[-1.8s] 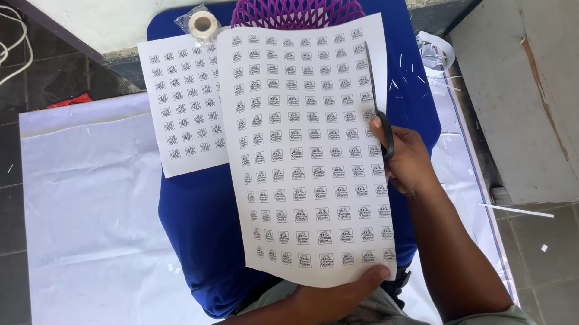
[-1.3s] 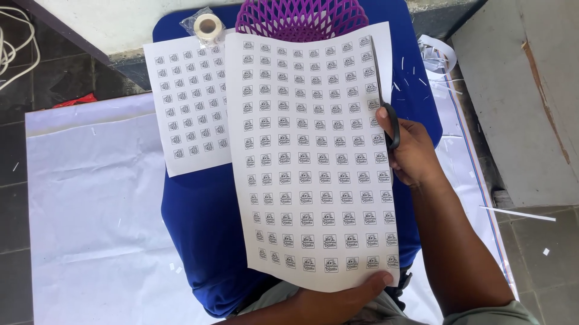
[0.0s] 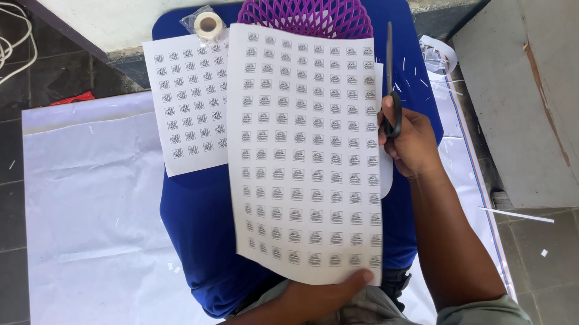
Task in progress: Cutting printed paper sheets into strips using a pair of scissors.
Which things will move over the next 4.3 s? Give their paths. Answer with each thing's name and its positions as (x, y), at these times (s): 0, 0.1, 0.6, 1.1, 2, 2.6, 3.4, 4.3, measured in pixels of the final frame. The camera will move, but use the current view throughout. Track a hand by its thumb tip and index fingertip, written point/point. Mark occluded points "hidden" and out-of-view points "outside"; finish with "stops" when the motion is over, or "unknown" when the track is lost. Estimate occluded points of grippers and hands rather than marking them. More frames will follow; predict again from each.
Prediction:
white paper sheet printed with labels: (306, 155) (295, 152) (287, 154) (324, 132) (273, 107) (267, 120) (254, 115) (260, 114)
black-handled scissors: (390, 90) (401, 89) (393, 88) (468, 100) (407, 150) (393, 165) (406, 173) (414, 157)
left hand: (361, 279)/(360, 259) (341, 278)/(341, 249) (285, 289)/(284, 263) (271, 252)/(270, 231) (179, 141)/(159, 124) (301, 197)/(323, 184) (293, 170)/(286, 165) (358, 174)/(355, 168)
right hand: (389, 99)/(379, 125) (398, 100)/(384, 125) (363, 106)/(367, 117) (421, 110)/(423, 109) (365, 150)/(369, 157) (353, 172)/(349, 167) (369, 180)/(367, 182) (367, 173)/(370, 175)

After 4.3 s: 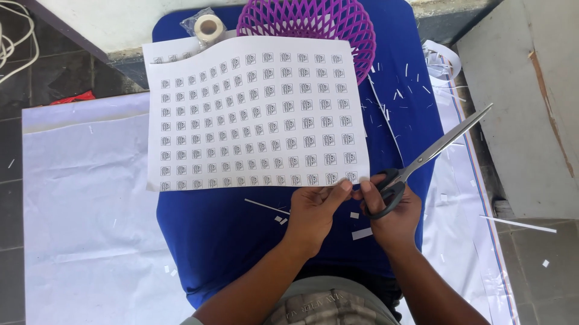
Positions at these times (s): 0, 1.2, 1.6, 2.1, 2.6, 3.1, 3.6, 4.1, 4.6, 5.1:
white paper sheet printed with labels: (258, 117) (239, 108) (239, 108) (240, 109) (241, 109) (243, 108) (245, 109) (252, 112) (252, 112) (261, 114)
black-handled scissors: (413, 167) (349, 219) (353, 215) (355, 209) (356, 210) (358, 210) (360, 208) (366, 205) (366, 203) (374, 197)
left hand: (355, 182)/(352, 175) (337, 169)/(339, 161) (340, 171)/(341, 163) (339, 170)/(342, 162) (340, 171)/(342, 164) (341, 172)/(343, 162) (343, 172)/(346, 164) (351, 178)/(352, 171) (350, 179)/(352, 170) (358, 188)/(359, 181)
right hand: (364, 180)/(367, 182) (333, 259)/(337, 249) (338, 251)/(346, 244) (344, 245)/(348, 243) (346, 245)/(351, 244) (348, 245)/(354, 248) (351, 243)/(355, 246) (355, 238)/(359, 242) (353, 238)/(361, 243) (363, 230)/(367, 234)

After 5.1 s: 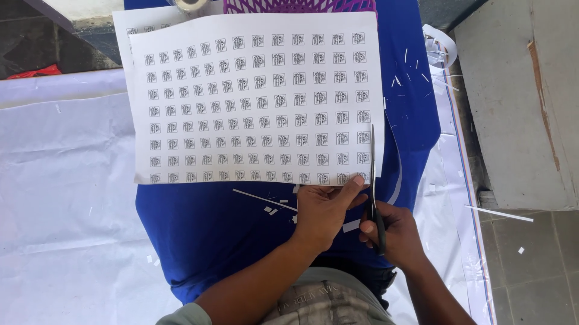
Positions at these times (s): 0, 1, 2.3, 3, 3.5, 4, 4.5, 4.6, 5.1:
white paper sheet printed with labels: (258, 102) (258, 109) (271, 122) (284, 129) (287, 127) (292, 133) (290, 133) (289, 133) (293, 138)
black-handled scissors: (373, 191) (374, 190) (385, 186) (400, 170) (401, 169) (409, 154) stops
left hand: (360, 183)/(360, 175) (368, 186)/(361, 175) (375, 204)/(373, 197) (379, 217)/(378, 207) (381, 218)/(381, 207) (383, 223)/(384, 213) (381, 223)/(382, 212) (381, 223)/(382, 213) (385, 230)/(386, 216)
right hand: (361, 224)/(364, 228) (359, 221)/(367, 230) (369, 213)/(372, 224) (385, 198)/(386, 207) (384, 200)/(385, 205) (394, 182)/(390, 190) (391, 185)/(389, 187) (391, 186)/(389, 186) (393, 185)/(392, 179)

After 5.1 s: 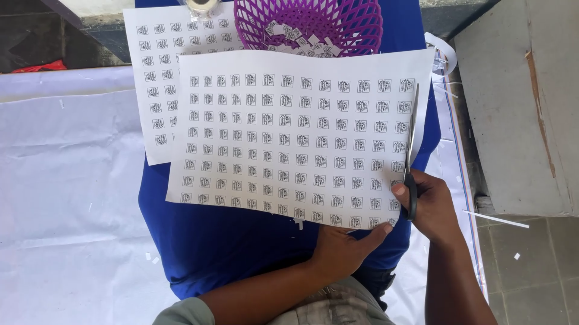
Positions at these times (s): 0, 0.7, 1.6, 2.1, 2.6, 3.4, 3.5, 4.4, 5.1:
white paper sheet printed with labels: (295, 137) (289, 158) (291, 177) (290, 175) (283, 154) (285, 161) (285, 161) (287, 165) (290, 168)
black-handled scissors: (409, 157) (405, 164) (407, 167) (410, 168) (398, 165) (400, 167) (400, 167) (401, 161) (404, 156)
left hand: (385, 230)/(386, 216) (387, 245)/(390, 226) (388, 246)/(393, 218) (392, 256)/(398, 232) (328, 212)/(334, 195) (338, 217)/(352, 212) (339, 217)/(352, 211) (342, 221)/(352, 213) (344, 224)/(357, 216)
right hand: (392, 187)/(391, 182) (392, 193)/(388, 190) (400, 193)/(393, 204) (402, 195)/(401, 200) (386, 191)/(387, 192) (393, 184)/(392, 194) (393, 184)/(392, 195) (393, 180)/(392, 189) (395, 174)/(394, 186)

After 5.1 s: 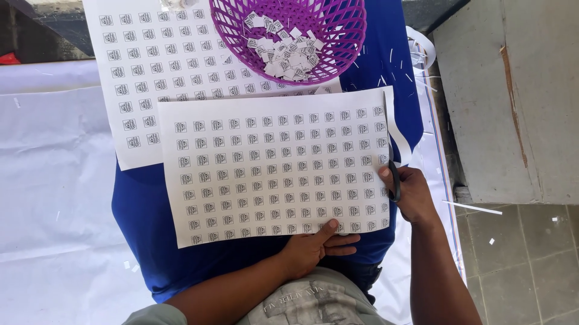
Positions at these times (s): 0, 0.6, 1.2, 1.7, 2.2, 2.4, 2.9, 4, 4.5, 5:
white paper sheet printed with labels: (277, 166) (281, 169) (225, 168) (149, 113) (270, 97) (270, 85) (273, 80) (290, 69) stops
black-handled scissors: (390, 152) (393, 144) (368, 170) (351, 192) (349, 220) (337, 222) (336, 220) (398, 211) (560, 99) (549, 121)
left hand: (333, 221)/(345, 213) (336, 226)/(348, 217) (269, 240)/(267, 226) (178, 207)/(165, 184) (206, 132)/(208, 101) (213, 123)/(216, 95) (207, 91)/(210, 59) (351, 298)/(364, 294) (425, 271)/(426, 262) (418, 268)/(422, 265)
right hand: (382, 170)/(381, 181) (385, 164)/(381, 173) (364, 186)/(367, 206) (349, 214)/(362, 225) (343, 236)/(351, 246) (334, 243)/(343, 251) (334, 243)/(342, 250) (379, 250)/(376, 239) outside/(568, 77) (566, 122)/(535, 96)

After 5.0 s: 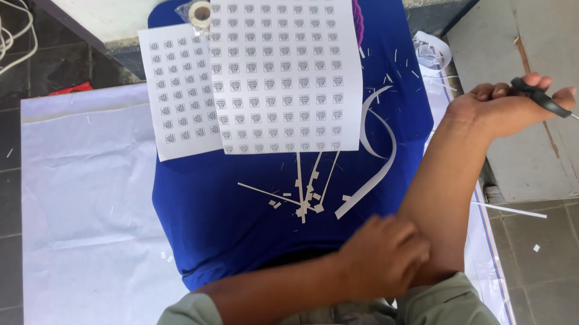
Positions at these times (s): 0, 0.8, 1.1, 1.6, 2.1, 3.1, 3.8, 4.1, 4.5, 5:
white paper sheet printed with labels: (285, 63) (285, 63) (281, 75) (281, 77) (280, 78) (283, 80) (284, 81) (285, 80) (284, 82) (289, 86)
black-handled scissors: (556, 107) (391, 197) (346, 229) (349, 209) (348, 206) (351, 208) (352, 207) (351, 207) (353, 205) (358, 198)
left hand: (420, 254)/(423, 250) (328, 179)/(326, 170) (329, 165)/(329, 161) (334, 166)/(333, 158) (337, 166)/(335, 160) (339, 169)/(336, 161) (340, 167)/(338, 160) (338, 168)/(337, 159) (340, 171)/(337, 162) (345, 178)/(340, 167)
right hand: (574, 106)/(540, 84) (369, 222)/(359, 216) (333, 253)/(336, 258) (336, 235)/(334, 235) (336, 233)/(336, 237) (340, 235)/(340, 239) (340, 235)/(343, 240) (339, 236)/(343, 240) (340, 233)/(344, 236) (346, 226)/(345, 229)

